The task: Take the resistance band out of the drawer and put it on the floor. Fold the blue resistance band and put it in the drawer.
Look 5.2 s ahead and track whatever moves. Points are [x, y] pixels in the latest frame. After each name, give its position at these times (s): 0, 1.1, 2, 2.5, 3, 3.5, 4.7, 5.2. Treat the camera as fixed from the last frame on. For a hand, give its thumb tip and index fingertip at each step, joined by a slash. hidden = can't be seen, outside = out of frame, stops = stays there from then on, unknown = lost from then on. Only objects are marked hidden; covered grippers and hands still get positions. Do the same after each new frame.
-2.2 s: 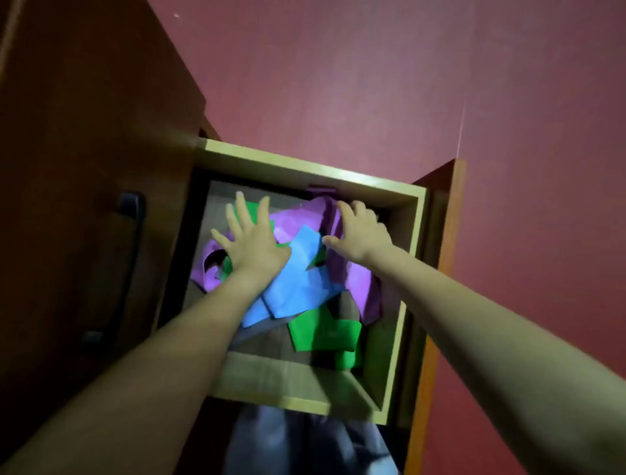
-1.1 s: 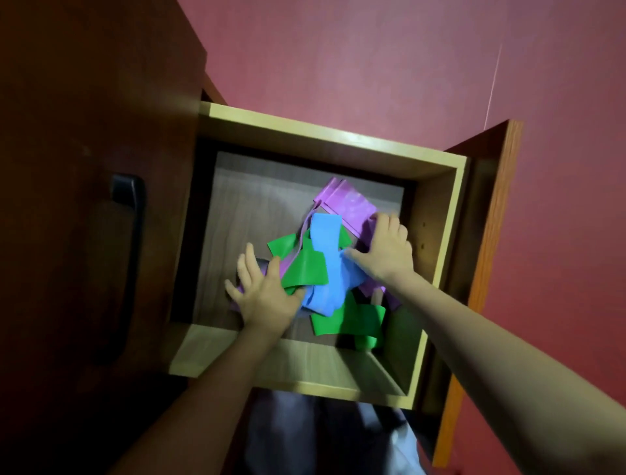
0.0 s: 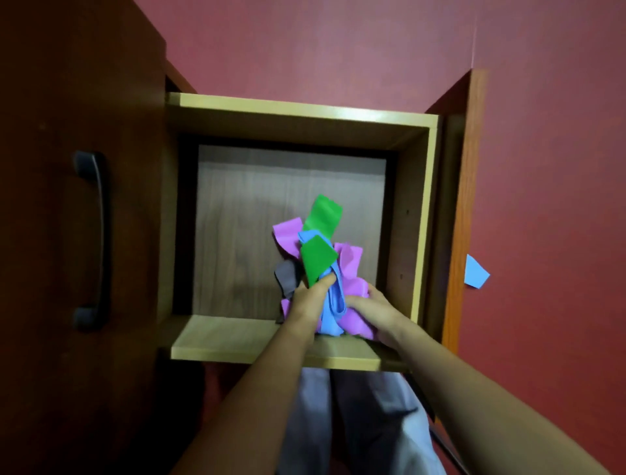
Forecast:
bunch of colored resistance bands: [323, 274] [547, 317] [441, 270] stops
green resistance band: [347, 289] [347, 289] [367, 274] [393, 262] [576, 289] [493, 296] stops
blue resistance band: [331, 289] outside [517, 281] [517, 281] [517, 281] [517, 281] [493, 279] [473, 278]
left hand: [336, 274]/[328, 274] outside [369, 268]/[349, 229] [392, 259]/[404, 254] [596, 297]/[609, 297] [440, 287]/[427, 268] [462, 242]/[465, 256] [448, 249]/[462, 256]
right hand: [333, 304]/[338, 290] outside [526, 364]/[526, 362] [500, 354]/[502, 349] [520, 344]/[515, 339] [483, 305]/[484, 305] [471, 274]/[469, 255] [447, 269]/[442, 262]

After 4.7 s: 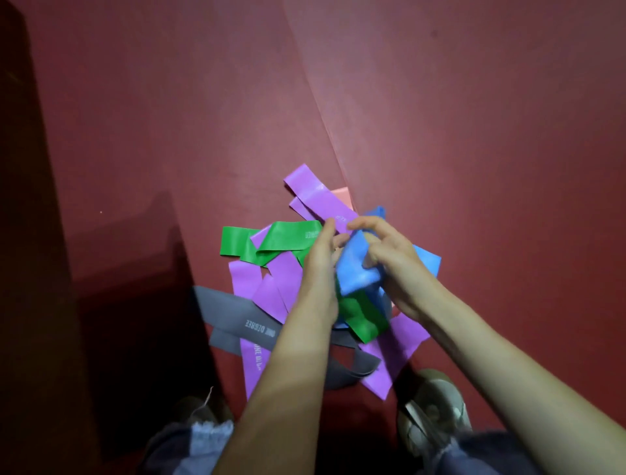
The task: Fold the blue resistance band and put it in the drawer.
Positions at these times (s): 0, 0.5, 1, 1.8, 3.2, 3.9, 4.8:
blue resistance band: [358, 262] [331, 278] [327, 294] [331, 278] [347, 264] [328, 263] [316, 268]
left hand: [336, 216]/[358, 239] [318, 239]/[340, 240] [325, 277]/[325, 262] [309, 234]/[312, 231] [318, 221]/[339, 234] [305, 202]/[299, 224] [284, 201]/[292, 218]
right hand: [365, 268]/[343, 232] [349, 275]/[339, 266] [355, 252]/[372, 232] [363, 221]/[351, 214] [344, 215]/[336, 215] [321, 254]/[331, 247] [316, 317]/[317, 312]

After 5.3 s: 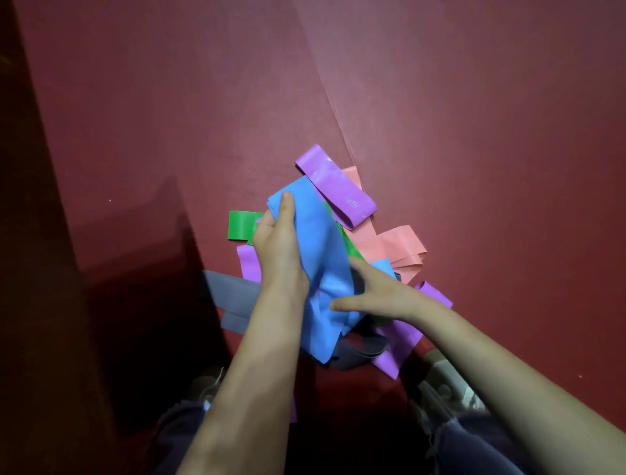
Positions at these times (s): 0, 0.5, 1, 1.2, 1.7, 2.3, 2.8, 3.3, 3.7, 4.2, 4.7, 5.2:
blue resistance band: [321, 260] [322, 258] [322, 259] [321, 257] [320, 258] [318, 262] [334, 270] [333, 268] [337, 269] [362, 251] [351, 238] [339, 225]
blue resistance band: [383, 268] [383, 268] [383, 268] [383, 268] [383, 268] [383, 268] [384, 270] [386, 245] [386, 217] [364, 231] [353, 206] [342, 211]
left hand: [290, 194]/[297, 203] [292, 191]/[294, 208] [291, 191]/[291, 209] [288, 190]/[292, 203] [288, 189]/[292, 203] [277, 196]/[287, 204] [305, 207]/[315, 214] [303, 204]/[310, 212] [314, 202]/[322, 208] [338, 206]/[356, 211] [330, 176]/[343, 183] [311, 164]/[328, 165]
right hand: [329, 304]/[325, 265] [310, 289]/[320, 291] [310, 319]/[315, 296] [319, 309]/[326, 297] [311, 307]/[322, 304] [364, 331]/[377, 344] [388, 275]/[396, 273] [410, 227]/[414, 227] [382, 197]/[388, 190] [350, 207]/[364, 188] [360, 231]/[368, 196] [346, 229]/[331, 221]

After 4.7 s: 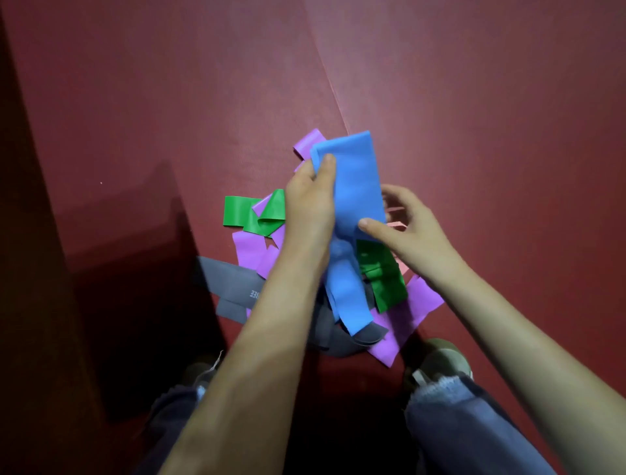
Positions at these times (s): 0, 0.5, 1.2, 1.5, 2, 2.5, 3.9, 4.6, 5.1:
blue resistance band: [350, 225] [339, 212] [329, 271] [328, 264] [332, 265] [361, 260] [357, 257] [373, 226] [356, 240]
blue resistance band: [354, 191] [342, 197] hidden hidden hidden hidden hidden hidden hidden
left hand: [331, 160]/[344, 167] [311, 147]/[329, 148] [289, 207]/[296, 210] [280, 198]/[288, 199] [292, 197]/[300, 202] [357, 186]/[357, 181] [354, 216]/[355, 189] [338, 206]/[377, 217] [314, 201]/[357, 211]
right hand: [360, 218]/[368, 183] [345, 216]/[331, 207] [330, 313]/[324, 307] [359, 296]/[367, 304] [362, 307]/[372, 310] [363, 197]/[354, 185] [365, 228]/[351, 207] [383, 211]/[374, 187] [383, 230]/[352, 208]

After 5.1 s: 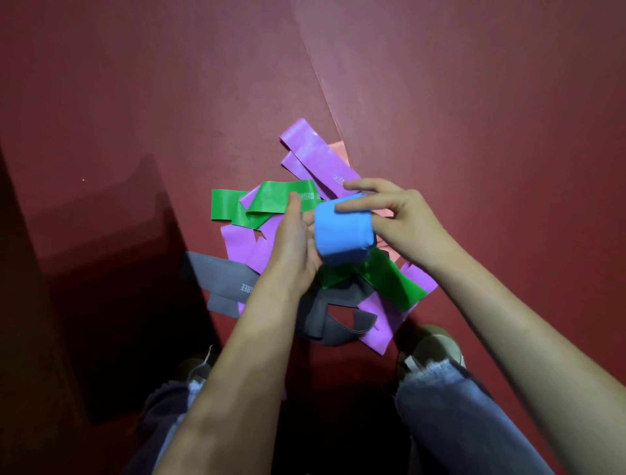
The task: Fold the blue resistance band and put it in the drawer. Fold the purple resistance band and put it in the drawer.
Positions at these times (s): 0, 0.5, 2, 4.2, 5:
blue resistance band: [344, 230] [346, 196] [430, 156] outside hidden
left hand: [301, 192]/[345, 201] [334, 176]/[332, 158] [416, 136]/[417, 111] outside [292, 237]/[308, 187]
right hand: [371, 218]/[339, 197] [352, 200]/[351, 180] [444, 171]/[414, 155] outside [376, 206]/[327, 177]

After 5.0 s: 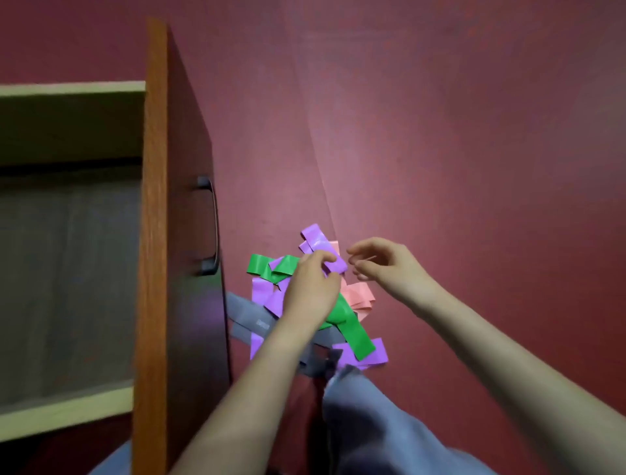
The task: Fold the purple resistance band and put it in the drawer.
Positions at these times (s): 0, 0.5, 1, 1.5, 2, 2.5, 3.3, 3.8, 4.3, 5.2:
purple resistance band: [278, 296] [278, 296] [292, 296] [294, 328] [285, 331] [280, 327] [307, 299] [326, 304] [338, 293] [330, 297]
purple resistance band: [260, 299] [260, 299] [260, 299] [260, 299] [261, 317] [265, 289] [319, 302] [335, 297] [349, 288] [340, 293]
left hand: [329, 271]/[334, 258] [293, 313]/[298, 307] [284, 307]/[281, 303] [281, 309]/[292, 315] [269, 312]/[272, 318] [270, 314]/[276, 322] [295, 285]/[302, 285] [317, 288]/[327, 290] [329, 283]/[340, 288] [322, 260]/[332, 263]
right hand: [356, 265]/[345, 255] [310, 282]/[307, 281] [294, 300]/[291, 291] [308, 306]/[295, 301] [267, 286]/[258, 278] [273, 274]/[271, 273] [301, 300]/[306, 293] [320, 292]/[314, 270] [329, 287]/[341, 251] [320, 309]/[323, 314]

